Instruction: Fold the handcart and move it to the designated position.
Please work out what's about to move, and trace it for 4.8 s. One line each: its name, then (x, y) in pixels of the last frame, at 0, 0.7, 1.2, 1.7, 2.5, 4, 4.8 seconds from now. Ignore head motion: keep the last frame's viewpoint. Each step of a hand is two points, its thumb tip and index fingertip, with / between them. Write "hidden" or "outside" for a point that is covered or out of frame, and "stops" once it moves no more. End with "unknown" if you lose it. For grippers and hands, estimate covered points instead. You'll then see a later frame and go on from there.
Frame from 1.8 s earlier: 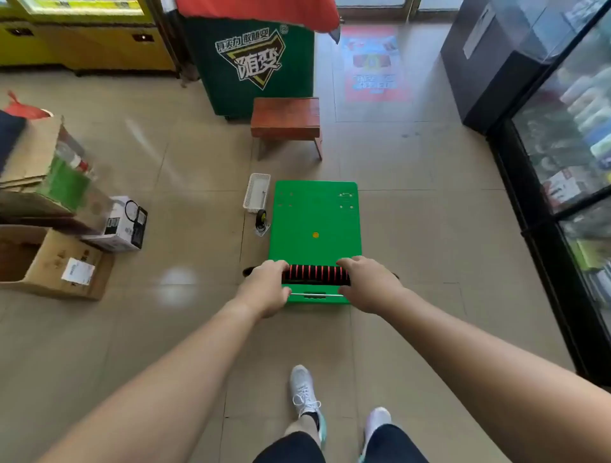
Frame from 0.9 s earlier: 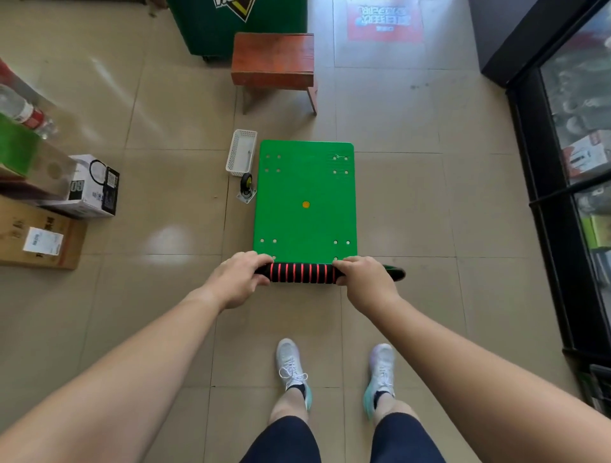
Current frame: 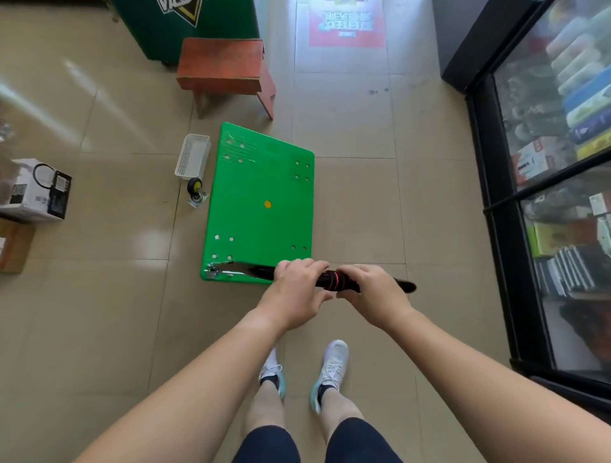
green platform handcart with black handle: (266, 210) (283, 207) (304, 217) (306, 214) (315, 205) (222, 207) (209, 175)
left hand: (331, 289)/(327, 263) (360, 288)/(358, 273) (361, 277)/(362, 268) (343, 279)/(341, 262) (343, 275)/(343, 271) (248, 270)/(247, 266) outside
right hand: (341, 294)/(339, 277) (372, 289)/(369, 273) (428, 292)/(433, 279) (392, 281)/(387, 272) (413, 286)/(407, 275) (304, 268)/(308, 260) unknown

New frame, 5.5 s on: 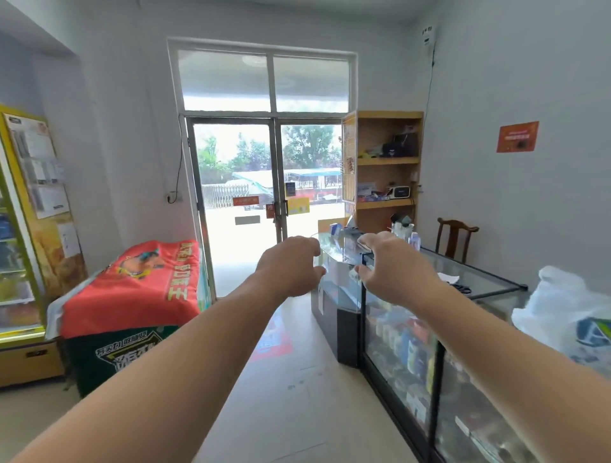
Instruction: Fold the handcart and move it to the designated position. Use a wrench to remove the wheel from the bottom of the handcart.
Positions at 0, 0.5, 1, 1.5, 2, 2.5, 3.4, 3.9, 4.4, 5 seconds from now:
left hand: (324, 265)/(319, 251) (393, 240)/(384, 231) (346, 223)/(339, 218) (305, 215)/(299, 210) (243, 224)/(235, 221) (186, 238)/(178, 237) (82, 319)/(64, 325) (52, 371)/(32, 386) (76, 415)/(75, 430) outside
right hand: (357, 266)/(359, 236) (438, 239)/(429, 222) (369, 219)/(367, 208) (319, 214)/(316, 206) (254, 222)/(246, 215) (196, 232)/(188, 229) (83, 303)/(66, 307) (41, 356)/(13, 369) (38, 415)/(22, 437) outside

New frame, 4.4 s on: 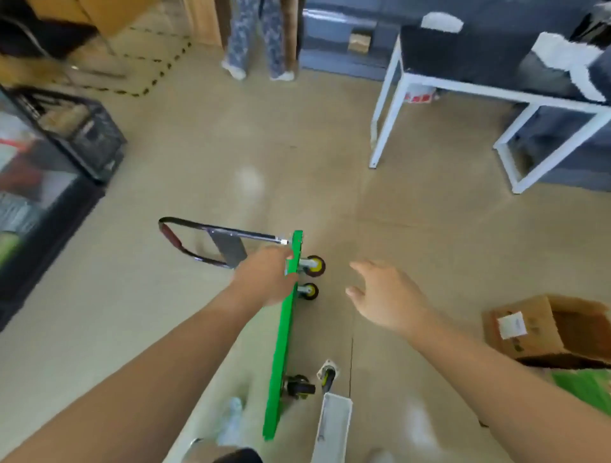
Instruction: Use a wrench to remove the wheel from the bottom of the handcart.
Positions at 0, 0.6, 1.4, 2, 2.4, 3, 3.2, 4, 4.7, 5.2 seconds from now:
green platform handcart with black handle: (284, 325) (284, 325) (276, 361) (274, 373) (276, 385) (278, 394) (278, 394) (282, 390) (276, 395) (279, 385)
left hand: (295, 273)/(291, 255) (268, 342)/(268, 332) (272, 386)/(275, 366) (271, 397)/(269, 373) (276, 417)/(270, 386) (283, 422)/(278, 392) (282, 425)/(279, 394) (281, 427)/(281, 397) (278, 417)/(279, 393) unknown
right hand: (348, 287)/(351, 261) (295, 341)/(298, 332) (277, 361)/(276, 353) (280, 380)/(281, 369) (278, 429)/(277, 410) (327, 437)/(328, 428) (324, 440)/(328, 433) (324, 435)/(323, 436) (323, 433)/(328, 432) (326, 432)/(326, 423)

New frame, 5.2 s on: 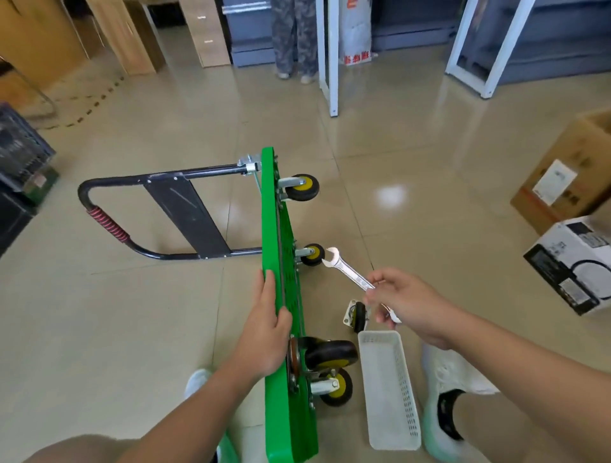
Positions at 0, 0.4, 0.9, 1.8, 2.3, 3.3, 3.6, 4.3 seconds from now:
silver open-end wrench: (363, 284) (348, 258) (323, 269) (300, 313) (301, 321) (301, 327) (298, 359) (312, 380)
right hand: (367, 298)/(363, 288) (356, 258)/(352, 256) (324, 247)/(317, 249) (298, 306)/(284, 309) (301, 318)/(286, 322) (290, 321)/(282, 327) (287, 367)/(280, 365) (297, 393)/(286, 378)

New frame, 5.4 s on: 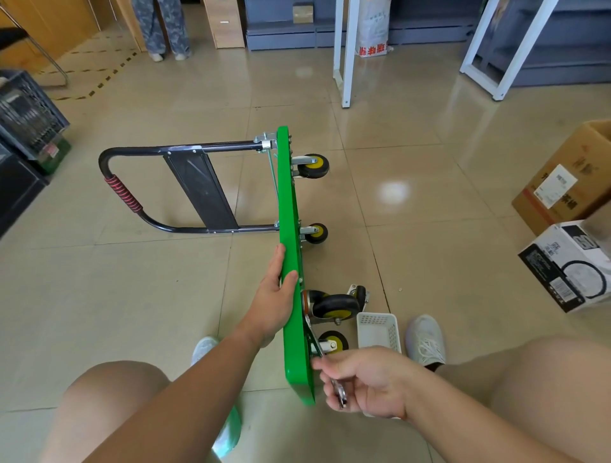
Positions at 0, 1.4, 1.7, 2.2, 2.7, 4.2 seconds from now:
silver open-end wrench: (324, 360) (323, 377) (322, 372) (320, 380) (326, 375) (331, 383)
left hand: (293, 272)/(280, 243) (293, 310)/(282, 279) stops
right hand: (315, 379)/(310, 377) (314, 386)/(319, 399) (311, 362)/(313, 377) (314, 390)/(308, 388) (315, 372)/(322, 387) (324, 396)/(330, 405)

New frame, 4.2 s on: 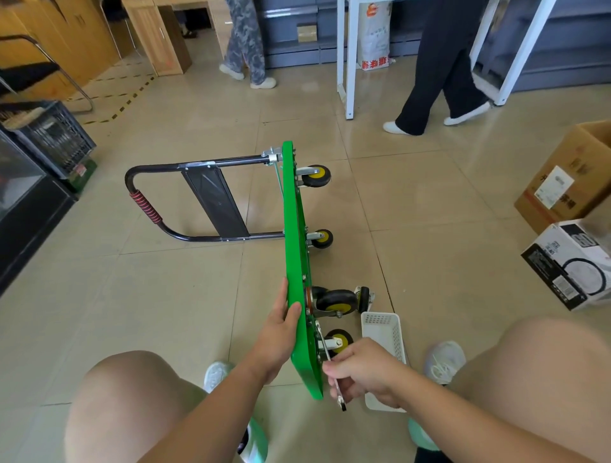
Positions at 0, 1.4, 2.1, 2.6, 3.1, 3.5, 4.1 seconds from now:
silver open-end wrench: (329, 363) (322, 353) (325, 362) (321, 356) (320, 361) (326, 364) (321, 356)
right hand: (323, 373)/(329, 381) (317, 358)/(311, 354) (316, 367)/(314, 373) (313, 353)/(312, 366) (313, 358)/(312, 370) (318, 366)/(312, 364) (312, 350)/(311, 365)

